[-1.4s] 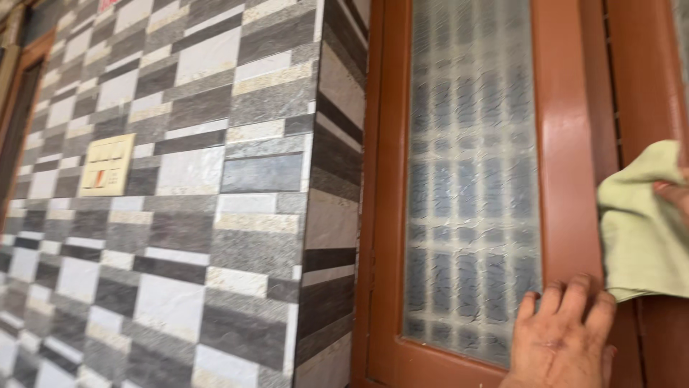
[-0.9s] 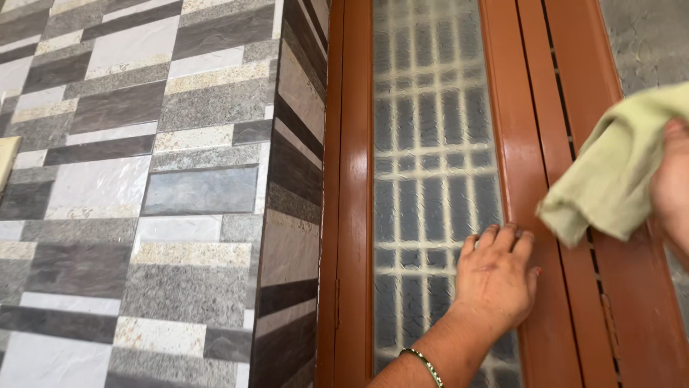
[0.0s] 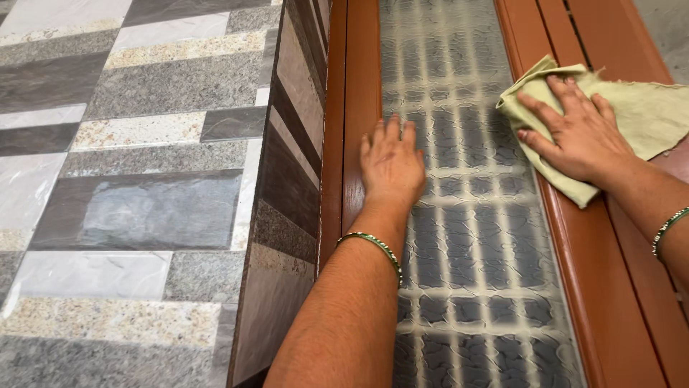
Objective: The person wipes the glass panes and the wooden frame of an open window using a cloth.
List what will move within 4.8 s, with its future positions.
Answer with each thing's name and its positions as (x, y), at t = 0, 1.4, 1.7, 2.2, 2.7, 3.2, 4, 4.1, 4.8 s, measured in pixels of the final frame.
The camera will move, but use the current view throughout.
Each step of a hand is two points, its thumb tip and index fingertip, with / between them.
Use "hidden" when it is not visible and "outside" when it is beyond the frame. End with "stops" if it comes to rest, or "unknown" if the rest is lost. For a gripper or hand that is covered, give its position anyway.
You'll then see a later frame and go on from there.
pale green cloth: (587, 121) (382, 134) (398, 139) (439, 109) (474, 105) (469, 120) (422, 131) (427, 127) (533, 131)
left hand: (420, 152)/(408, 124) (370, 132)/(334, 100) (379, 135)/(340, 99) (397, 140)/(360, 107) (376, 144)/(356, 112) (377, 138)/(356, 109) (394, 139)/(352, 96) (393, 139)/(352, 97) (393, 142)/(357, 105)
right hand: (523, 132)/(525, 97) (360, 148)/(350, 110) (353, 159)/(345, 117) (397, 120)/(398, 95) (431, 118)/(440, 82) (415, 116)/(412, 95) (383, 136)/(382, 99) (404, 136)/(409, 101) (499, 114)/(505, 77)

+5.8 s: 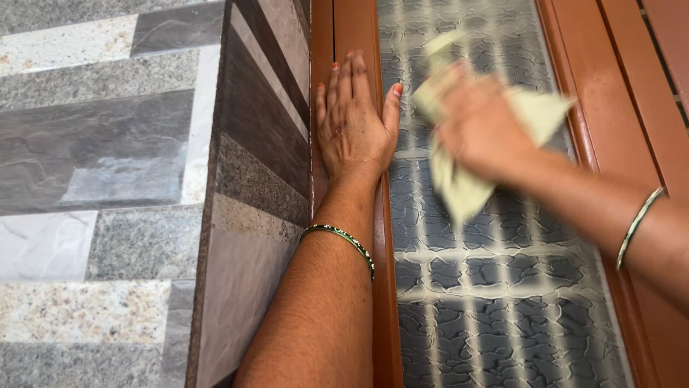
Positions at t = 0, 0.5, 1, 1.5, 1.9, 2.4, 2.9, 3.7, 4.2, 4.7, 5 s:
pale green cloth: (479, 124) (446, 116) (423, 111) (420, 122) (404, 145) (413, 141) (432, 140) (406, 129) (402, 141) (398, 154) (400, 137)
left hand: (398, 86)/(356, 53) (389, 88)/(357, 64) (389, 85)/(341, 52) (373, 89)/(320, 62) (361, 104)/(311, 74) (366, 116)/(324, 98) (365, 120)/(333, 109) (363, 127)/(322, 102) (362, 126)/(328, 111) (367, 124)/(319, 93) (368, 122)/(327, 96)
right hand: (449, 117)/(446, 87) (396, 110)/(400, 74) (369, 126)/(352, 77) (372, 134)/(368, 115) (353, 152)/(339, 119) (369, 137)/(371, 123) (379, 127)/(394, 115) (352, 141)/(352, 116) unknown

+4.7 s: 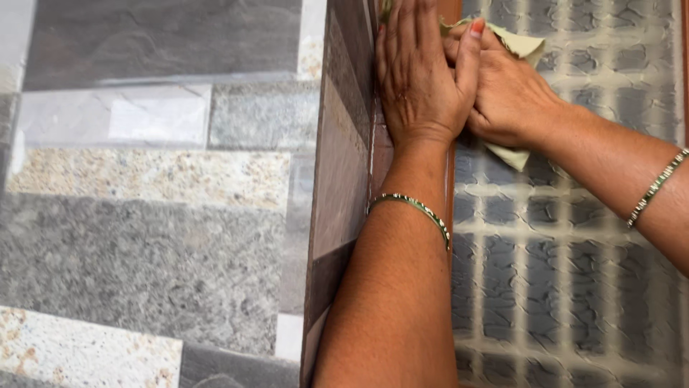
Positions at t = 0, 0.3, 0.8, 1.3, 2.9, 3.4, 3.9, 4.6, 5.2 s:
pale green cloth: (501, 70) (491, 58) (503, 81) (514, 75) hidden (672, 69) (653, 41) (630, 7) (521, 56)
left hand: (478, 25)/outside (480, 22)/outside (475, 25)/outside (480, 27)/outside (477, 34)/(440, 12) (481, 31)/outside (479, 27)/outside (486, 25)/outside (471, 13)/outside
right hand: (451, 88)/(435, 64) (441, 34)/(442, 22) (459, 97)/(471, 93) (473, 30)/(491, 35) unknown

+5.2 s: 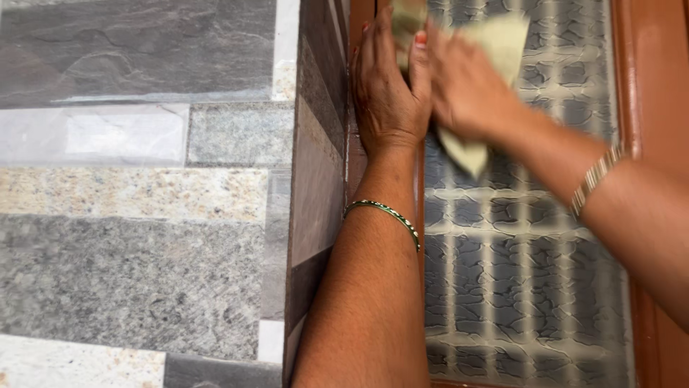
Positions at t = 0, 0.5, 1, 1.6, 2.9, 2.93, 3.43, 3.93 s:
pale green cloth: (468, 73) (441, 81) (441, 99) (396, 91) (392, 43) (392, 43) (392, 81) (371, 15)
left hand: (422, 38)/(383, 5) (424, 65)/(390, 24) (449, 105)/(395, 68) (420, 80)/(396, 56) (421, 19)/outside (422, 17)/outside (429, 55)/(412, 0) (428, 1)/outside
right hand: (423, 80)/(428, 44) (402, 92)/(402, 56) (462, 144)/(445, 103) (569, 56)/(576, 31) (581, 62)/(600, 36) (583, 61)/(601, 37) (583, 59)/(601, 44) (588, 52)/(604, 36)

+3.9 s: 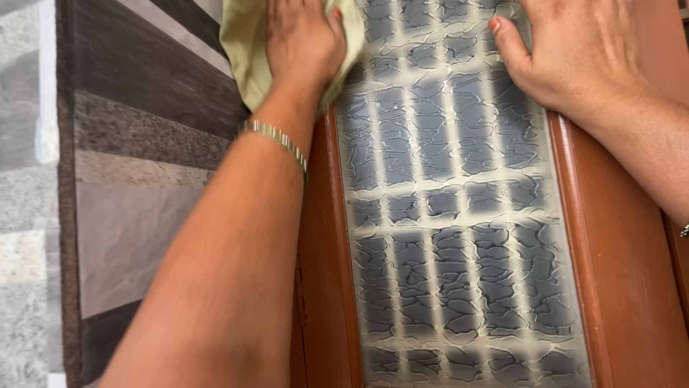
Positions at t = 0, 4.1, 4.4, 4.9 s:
pale green cloth: (293, 43) (501, 29) (486, 48) (484, 49)
left hand: (341, 16)/outside outside (512, 25)/outside (517, 28)/outside
right hand: (509, 27)/(524, 5) outside outside/(567, 12) (574, 4)/(559, 23)

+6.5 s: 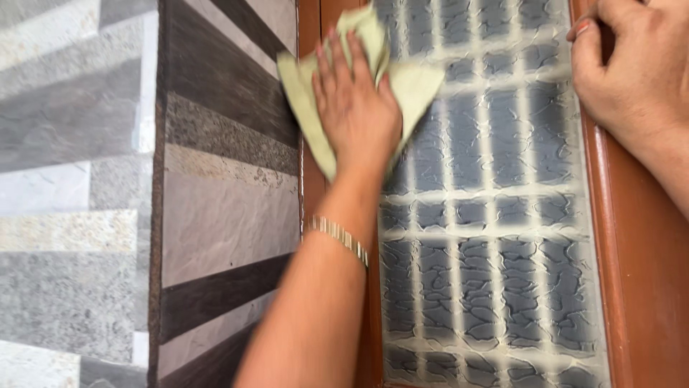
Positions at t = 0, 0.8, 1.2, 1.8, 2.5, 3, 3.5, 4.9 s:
pale green cloth: (358, 92) (345, 60) (396, 76) (463, 83) (480, 80) (534, 76) (537, 54) (452, 82)
left hand: (385, 74)/(347, 27) (371, 43)/outside (424, 62)/(385, 19) (511, 74)/(466, 17) (532, 71)/(510, 11) (602, 56)/(593, 13) (629, 23)/outside (502, 69)/(460, 12)
right hand: (605, 41)/(590, 46) (599, 41)/(594, 54) (600, 45)/(594, 55) (598, 48)/(592, 47) (599, 52)/(593, 47) (632, 30)/(631, 35) (661, 7)/outside (588, 47)/(582, 41)

